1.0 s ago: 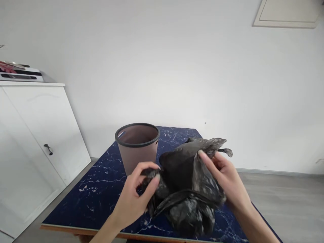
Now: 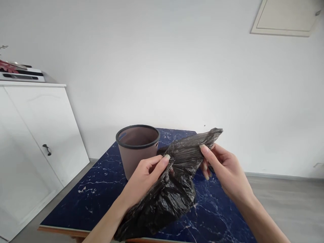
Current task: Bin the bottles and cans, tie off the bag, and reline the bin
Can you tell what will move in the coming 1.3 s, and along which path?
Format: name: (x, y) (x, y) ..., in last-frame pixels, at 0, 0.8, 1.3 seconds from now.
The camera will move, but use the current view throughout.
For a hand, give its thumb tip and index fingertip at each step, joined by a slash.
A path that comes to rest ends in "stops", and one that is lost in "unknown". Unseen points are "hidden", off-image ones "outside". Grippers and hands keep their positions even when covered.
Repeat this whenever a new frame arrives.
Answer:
empty black bin liner: (170, 186) (183, 180) (188, 182)
left hand: (170, 157)/(167, 176) (196, 189)/(176, 197) (195, 202)/(180, 188)
right hand: (201, 147)/(208, 164) (199, 169)/(201, 151) (195, 178)/(212, 199)

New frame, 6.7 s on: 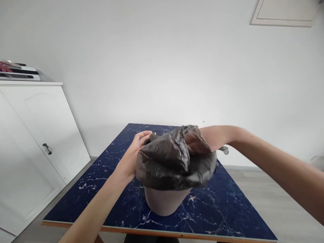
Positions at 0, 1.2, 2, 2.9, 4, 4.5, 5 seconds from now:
empty black bin liner: (175, 162) (162, 175) (154, 180) (160, 161) (172, 168) (174, 170) (166, 169)
left hand: (156, 143)/(151, 135) (133, 158)/(112, 177) (129, 138)/(131, 132) (153, 122)/(149, 129) (154, 123)/(154, 129) (160, 126)/(157, 130) (160, 127)/(157, 130)
right hand: (175, 141)/(180, 149) (198, 207)/(195, 211) (202, 161)/(208, 156) (199, 139)/(204, 145) (194, 208)/(198, 207) (193, 150)/(200, 158) (195, 152)/(197, 157)

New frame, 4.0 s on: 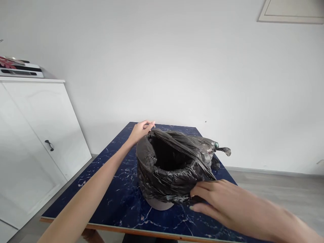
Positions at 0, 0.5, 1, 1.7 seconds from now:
empty black bin liner: (172, 169) (173, 170) (165, 169) (166, 170)
left hand: (155, 121)/(154, 128) (160, 125)/(157, 129) (161, 126)/(158, 129) (149, 192)/(152, 158)
right hand: (193, 211)/(197, 209) (194, 151)/(201, 159) (196, 152)/(198, 157) (171, 177)/(179, 165)

